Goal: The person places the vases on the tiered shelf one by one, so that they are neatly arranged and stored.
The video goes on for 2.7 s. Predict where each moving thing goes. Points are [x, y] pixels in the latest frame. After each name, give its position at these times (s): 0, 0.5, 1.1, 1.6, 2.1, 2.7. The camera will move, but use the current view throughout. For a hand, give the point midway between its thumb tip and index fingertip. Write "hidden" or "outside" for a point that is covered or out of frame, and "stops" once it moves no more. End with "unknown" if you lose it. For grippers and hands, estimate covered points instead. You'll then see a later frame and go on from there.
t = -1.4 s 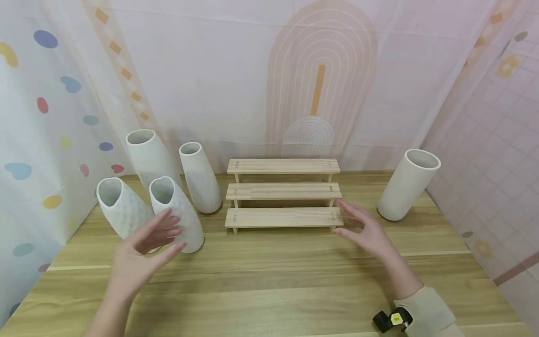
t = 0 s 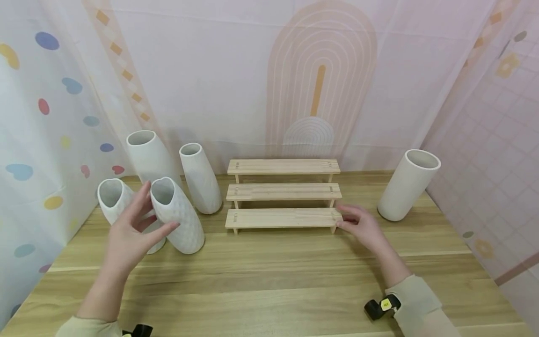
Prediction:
white textured vase with heart-shaped mouth: [179, 216] [179, 216] [180, 218] [185, 213] [236, 216] [284, 216]
left hand: [152, 204] [156, 198] [158, 200] [163, 196] [216, 198] [269, 197]

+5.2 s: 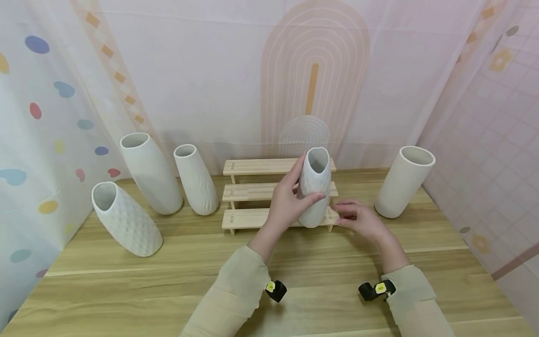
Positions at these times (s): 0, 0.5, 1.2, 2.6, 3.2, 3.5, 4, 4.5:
left hand: [303, 174] [288, 193] [244, 213] [76, 210] [76, 212] [97, 209] [105, 208] [106, 206]

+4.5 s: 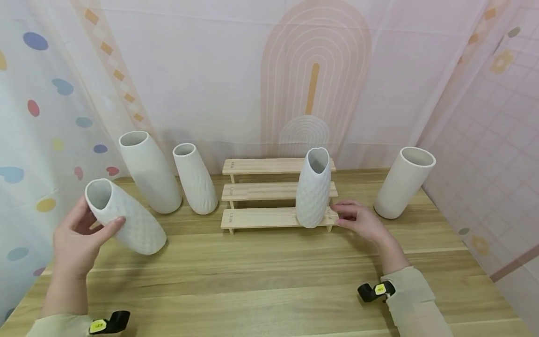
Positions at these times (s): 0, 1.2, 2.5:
white textured vase with heart-shaped mouth: [125, 218] [230, 204] [256, 191]
left hand: [104, 205] [213, 189] [242, 175]

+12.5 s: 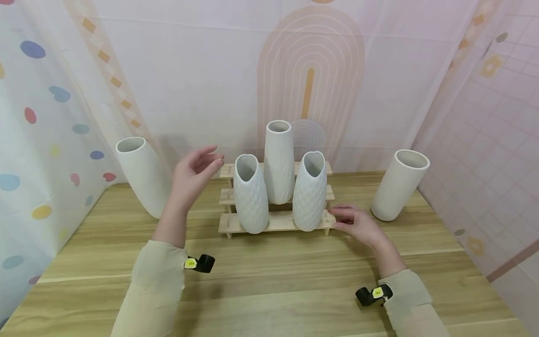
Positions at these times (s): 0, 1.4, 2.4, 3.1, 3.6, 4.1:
tall white rounded vase: [147, 178] [147, 178] [147, 178] [147, 179] [152, 174] [172, 142]
left hand: [208, 154] [116, 194] [122, 172] [133, 167] [141, 161] [160, 128]

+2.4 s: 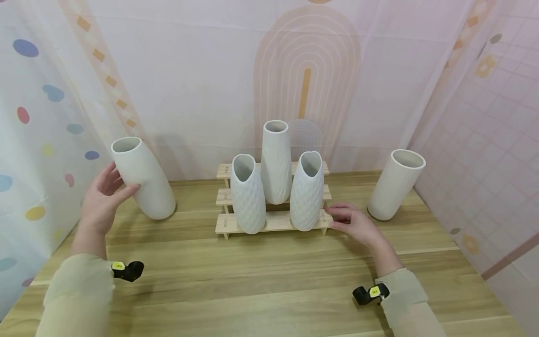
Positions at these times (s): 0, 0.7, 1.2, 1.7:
tall white rounded vase: [144, 179] [143, 179] [148, 175] [168, 142]
left hand: [118, 172] [129, 167] [137, 161] [157, 128]

